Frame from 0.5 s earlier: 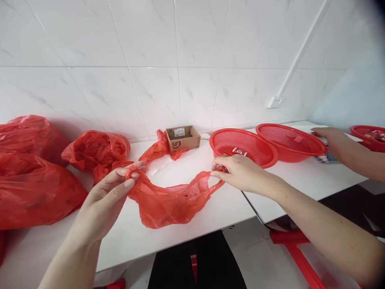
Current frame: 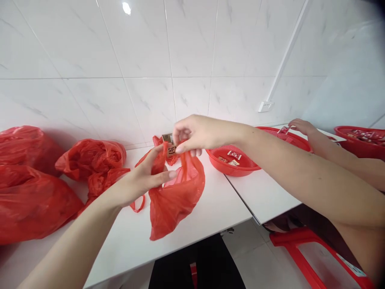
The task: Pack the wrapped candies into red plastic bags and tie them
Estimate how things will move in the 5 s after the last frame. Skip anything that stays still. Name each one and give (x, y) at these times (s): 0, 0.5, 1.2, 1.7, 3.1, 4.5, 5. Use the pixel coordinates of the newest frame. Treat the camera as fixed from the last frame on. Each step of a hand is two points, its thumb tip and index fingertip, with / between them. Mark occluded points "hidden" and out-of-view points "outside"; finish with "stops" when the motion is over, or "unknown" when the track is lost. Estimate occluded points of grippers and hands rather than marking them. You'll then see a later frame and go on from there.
red plastic bag: (174, 197) (171, 197) (177, 198) (180, 194) (182, 203) (187, 199) (186, 198)
left hand: (173, 173)/(170, 150) (172, 154)/(175, 168) (169, 170)/(177, 164) (154, 202)/(164, 202) (179, 185)/(178, 183) (182, 176)/(183, 183) (179, 179)/(183, 177)
right hand: (175, 154)/(177, 147) (179, 158)/(178, 158) (177, 169)/(170, 171) (188, 161)/(190, 166) (186, 181)/(185, 187) (177, 164)/(180, 166) (184, 173)/(188, 172)

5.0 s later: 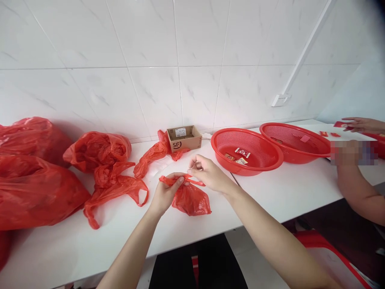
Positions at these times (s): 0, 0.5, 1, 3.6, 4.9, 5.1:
red plastic bag: (190, 198) (191, 195) (183, 213) hidden hidden hidden
red plastic bag: (115, 190) (115, 190) (115, 190) (115, 190) (175, 194) (181, 200)
left hand: (184, 177)/(187, 175) (186, 186)/(186, 186) (181, 186)/(181, 178) outside (129, 201)/(137, 191) (146, 192)/(134, 180)
right hand: (188, 172)/(193, 171) (200, 181)/(196, 175) (186, 188)/(187, 181) (176, 221)/(175, 215) (191, 188)/(194, 190) (193, 199)/(193, 192)

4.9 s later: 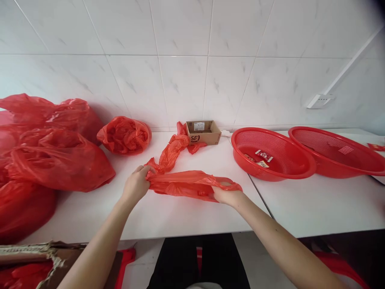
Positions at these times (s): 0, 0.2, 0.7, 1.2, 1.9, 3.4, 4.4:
red plastic bag: (189, 185) (195, 191) (196, 188) (202, 191) (205, 194) (202, 216) (221, 231)
red plastic basket: (272, 153) (272, 153) (272, 153) (272, 153) (272, 153) (273, 156) (232, 164)
bunch of wrapped candies: (260, 158) (260, 158) (260, 158) (260, 158) (260, 158) (260, 158) (218, 173)
left hand: (148, 183)/(156, 176) (166, 178)/(156, 165) unknown
right hand: (207, 182)/(209, 185) (208, 193)/(208, 186) (206, 187)/(205, 188) (221, 182)/(219, 182) (212, 223)/(202, 210) (260, 169)/(255, 162) (225, 190)/(211, 165)

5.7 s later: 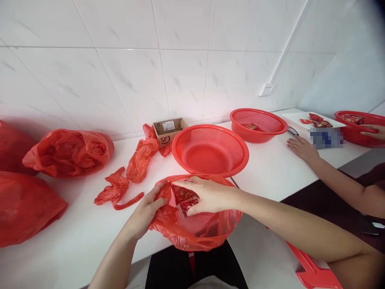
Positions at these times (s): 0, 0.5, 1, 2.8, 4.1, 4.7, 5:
red plastic bag: (196, 221) (168, 217) (166, 220) (161, 219) (142, 255) (143, 230) (165, 212)
red plastic basket: (211, 151) (226, 162) (273, 163) (281, 133) stops
red plastic basket: (259, 125) (259, 125) (259, 125) (218, 139) (228, 150) stops
bunch of wrapped candies: (186, 198) (169, 208) (169, 208) (169, 208) hidden hidden hidden
left hand: (170, 196)/(168, 179) (145, 198)/(141, 183) (144, 200)/(143, 188) (123, 227)/(120, 214) unknown
right hand: (187, 212)/(174, 180) (242, 180)/(243, 182) (282, 176)/(282, 179) (225, 165)/(215, 161) (144, 177)/(131, 168) (151, 196)/(148, 187) (156, 172)/(143, 168)

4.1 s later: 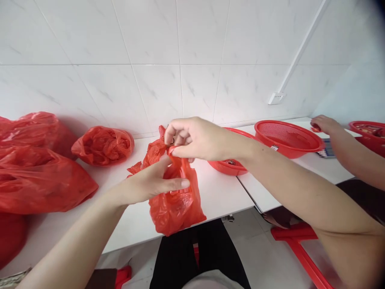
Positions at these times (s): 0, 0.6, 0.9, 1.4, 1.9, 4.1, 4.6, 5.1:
red plastic bag: (176, 201) (172, 193) (183, 190) (180, 185) (191, 203) hidden hidden hidden
red plastic bag: (136, 169) (136, 169) (136, 169) (136, 169) (136, 169) (136, 169) (136, 169) (125, 168)
right hand: (177, 154)/(169, 148) (179, 169)/(176, 164) (178, 158)/(168, 156) (197, 151)/(198, 158) (176, 166)/(180, 170) (185, 200)/(185, 203) (193, 197)/(192, 198) (190, 191)/(188, 194)

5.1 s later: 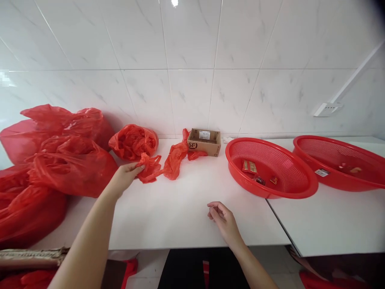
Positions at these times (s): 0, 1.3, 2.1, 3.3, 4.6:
red plastic bag: (149, 168) (222, 233) (210, 209) (221, 216) hidden
red and white candy packet: hidden hidden hidden (254, 161) (215, 220)
left hand: (148, 165)/(150, 170) (211, 220)/(213, 185) (177, 204)/(174, 197) (184, 192)/(187, 197) unknown
right hand: (210, 206)/(207, 208) (219, 209)/(216, 216) (239, 222)/(229, 209) (255, 162)/(252, 162) (278, 186)/(269, 176)

